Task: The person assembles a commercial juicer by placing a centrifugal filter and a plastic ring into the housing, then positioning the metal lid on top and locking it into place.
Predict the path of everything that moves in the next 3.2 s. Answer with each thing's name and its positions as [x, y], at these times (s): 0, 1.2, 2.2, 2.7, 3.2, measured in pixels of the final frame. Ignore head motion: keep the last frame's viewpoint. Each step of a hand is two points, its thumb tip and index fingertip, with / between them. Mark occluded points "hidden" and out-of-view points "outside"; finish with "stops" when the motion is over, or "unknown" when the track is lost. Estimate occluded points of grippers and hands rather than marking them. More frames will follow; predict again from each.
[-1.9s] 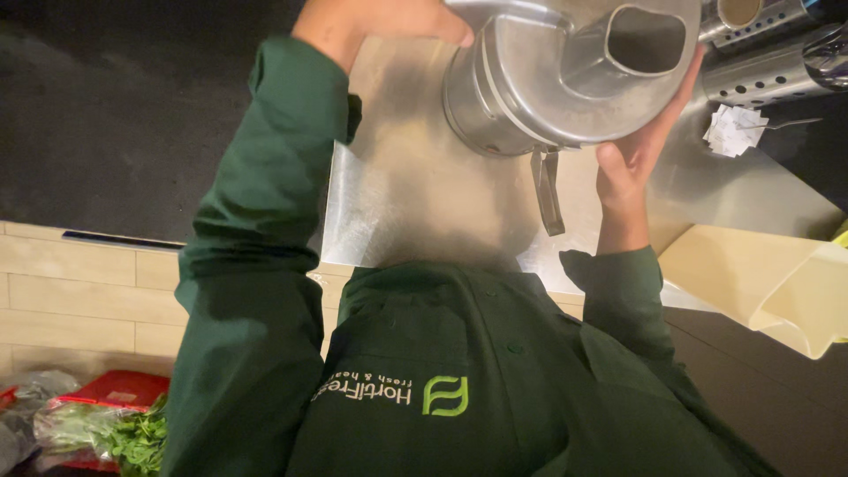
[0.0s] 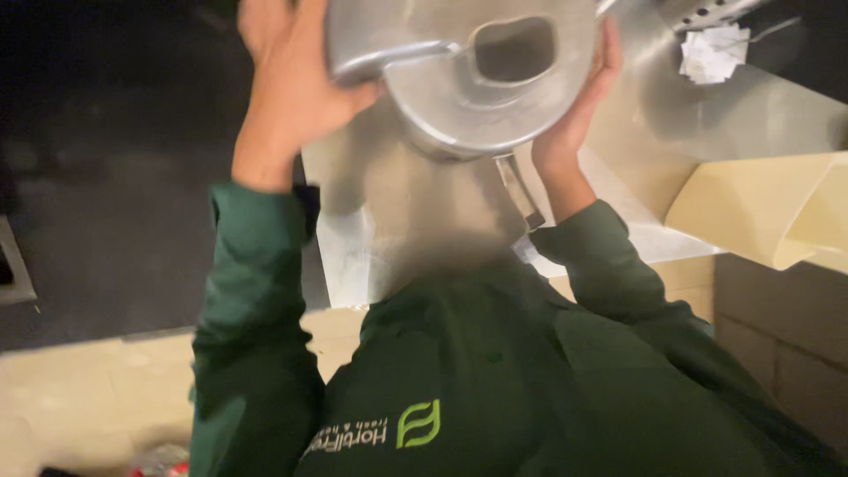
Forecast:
metal juicer lid with feed chute: [474, 60] [461, 21] [435, 48] [437, 71] [440, 92]
metal locking latch: [521, 192] [521, 192] [521, 192] [479, 168] [490, 128]
left hand: [373, 95]/outside outside [448, 17]/outside unknown
right hand: [601, 86]/[607, 31] [493, 152]/[561, 28] [488, 152]/[554, 47] [474, 197]/[485, 150] [469, 140]/[495, 141]

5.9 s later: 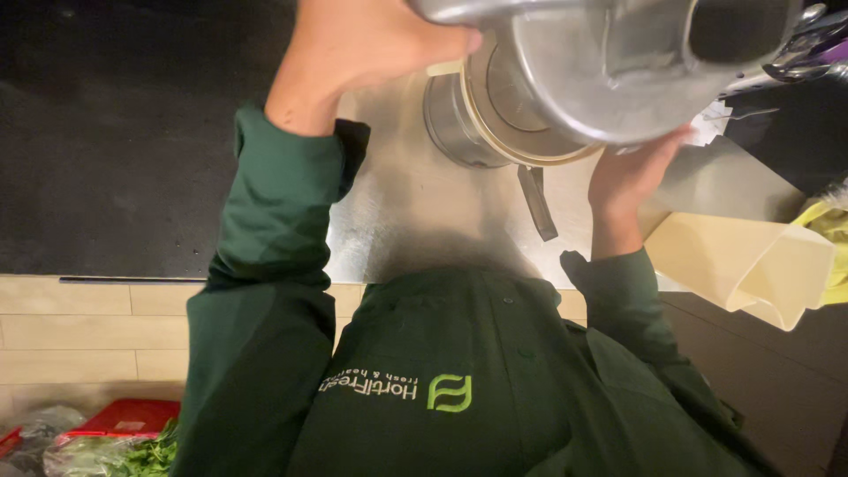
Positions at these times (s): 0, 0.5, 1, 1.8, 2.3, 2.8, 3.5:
metal juicer lid with feed chute: [623, 56] [270, 37] [302, 80] [272, 72] [576, 49] [583, 58] [571, 70]
cream plastic ring with lip: [530, 106] [530, 106] [558, 76] [547, 87] [641, 173] [641, 173] hidden
steel juicer bowl with spout: [517, 119] [517, 119] [549, 92] [543, 104] hidden hidden hidden
left hand: [467, 46]/[419, 32] [274, 128]/[164, 77] [294, 166]/[209, 127] [281, 147]/[183, 98] [453, 52]/outside [475, 25]/outside [466, 48]/outside
right hand: [676, 134]/[689, 77] [627, 102]/[672, 76] [653, 74]/[646, 81] [661, 78]/[645, 51] [745, 127]/[717, 62] [596, 167]/[703, 101] [589, 173]/[675, 106]

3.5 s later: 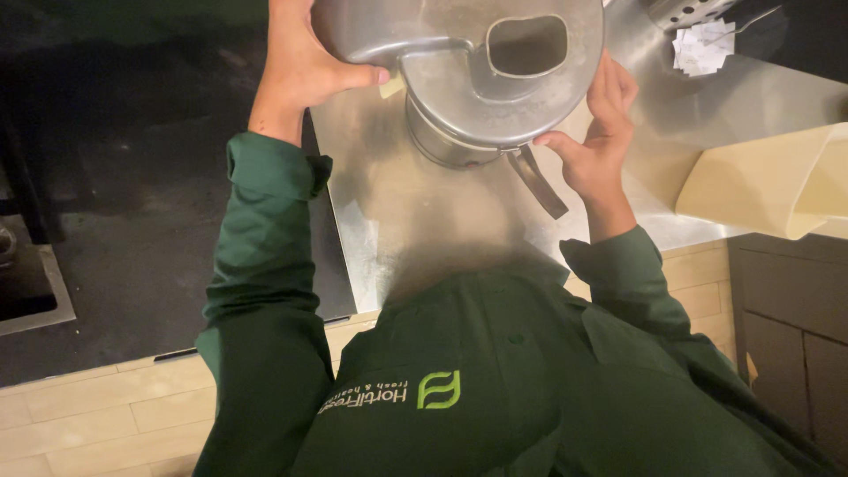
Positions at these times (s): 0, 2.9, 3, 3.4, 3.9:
metal juicer lid with feed chute: [484, 56] [492, 76] [486, 77] [477, 70] [210, 154]
left hand: [380, 77]/outside [400, 108]/[365, 29] [400, 107]/[361, 25] [355, 111]/[281, 34] [243, 231]/[141, 225]
right hand: [530, 143]/[592, 49] [535, 160]/[593, 53] [532, 166]/[598, 47] [606, 116]/outside outside

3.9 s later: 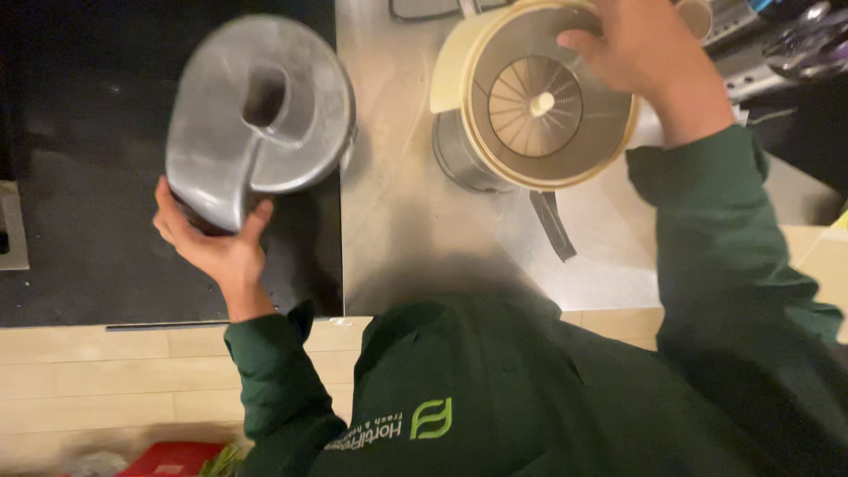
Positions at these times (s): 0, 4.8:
metal juicer lid with feed chute: [256, 119] [270, 147]
cream plastic ring with lip: [546, 95] [515, 98]
steel juicer bowl with spout: [537, 113] [512, 108]
right hand: [565, 37]/outside [511, 173]/[523, 142]

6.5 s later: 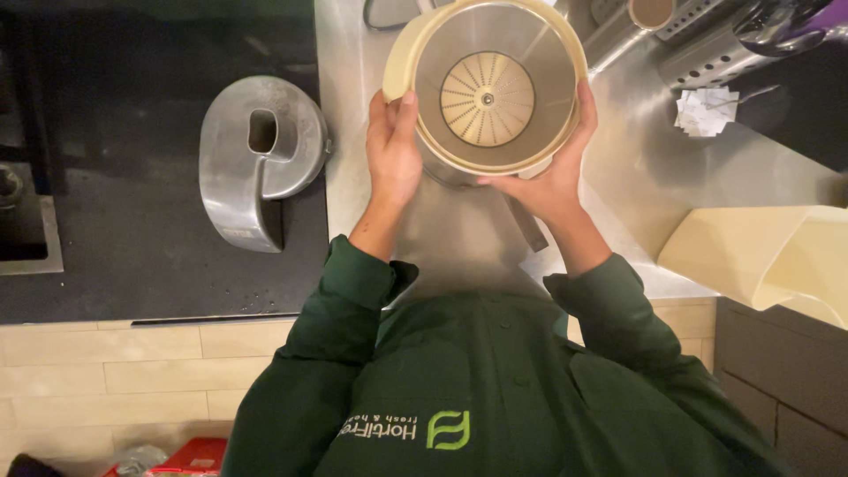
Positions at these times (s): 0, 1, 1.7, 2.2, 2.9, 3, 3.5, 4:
conical mesh filter basket: [488, 97] [447, 224] [345, 244] [285, 240] [336, 232] [322, 228] stops
cream plastic ring with lip: [493, 83] [460, 216] [406, 223] [536, 186] [517, 220] [504, 227] [479, 235] [475, 251]
steel juicer bowl with spout: [490, 99] [462, 218] [438, 209] [534, 190] [514, 219] [500, 224] [478, 230] [480, 236]
left hand: [409, 96]/[405, 82] [382, 249]/[326, 211] [407, 299]/[391, 241] [363, 269]/[311, 245] [371, 234]/[352, 220] [381, 227]/[365, 196] [412, 225]/[385, 174] [416, 227]/[382, 177]
right hand: [479, 181]/[591, 88] [519, 280]/[492, 243] [422, 307]/[454, 222] [567, 266]/[558, 207] [594, 281]/[556, 212] [588, 283]/[543, 216] [592, 230]/[510, 212] [563, 237]/[513, 232]

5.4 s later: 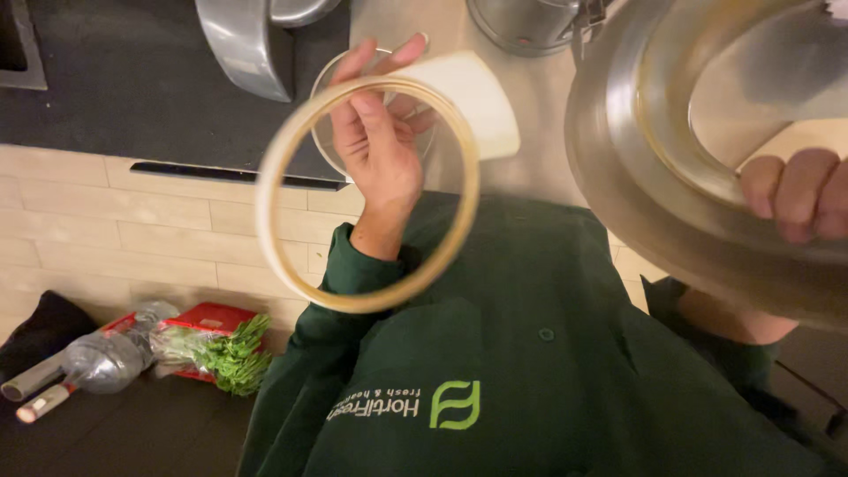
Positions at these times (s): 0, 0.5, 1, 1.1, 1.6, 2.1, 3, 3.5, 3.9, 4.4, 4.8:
cream plastic ring with lip: [370, 193] [323, 177] [316, 179] [317, 180] [318, 190] [319, 183] [374, 186] [356, 186] [485, 142] [543, 127] [526, 104]
steel juicer bowl with spout: [735, 139] [682, 158] [641, 150] [622, 146] [624, 153] [607, 153] [591, 148] [587, 146] [582, 126] [542, 116] [523, 103]
left hand: [362, 94]/[368, 52] [408, 85]/[371, 22] [424, 68]/[417, 50] [419, 60]/[416, 48] [404, 69]/[403, 53] [410, 65]/[407, 44] [428, 64]/[425, 49] [421, 68]/[424, 48] [429, 61]/[427, 35] [430, 83]/[439, 37] [416, 75]/[427, 35]
right hand: outside/[831, 237] [786, 150]/[732, 166] [842, 281]/[714, 149] [816, 280]/[696, 148] [772, 303]/[678, 168] [723, 325]/[673, 166] [677, 300]/[636, 181] [671, 296]/[640, 185] [686, 224]/[601, 172] [696, 73]/[586, 113] [709, 103]/[589, 67]

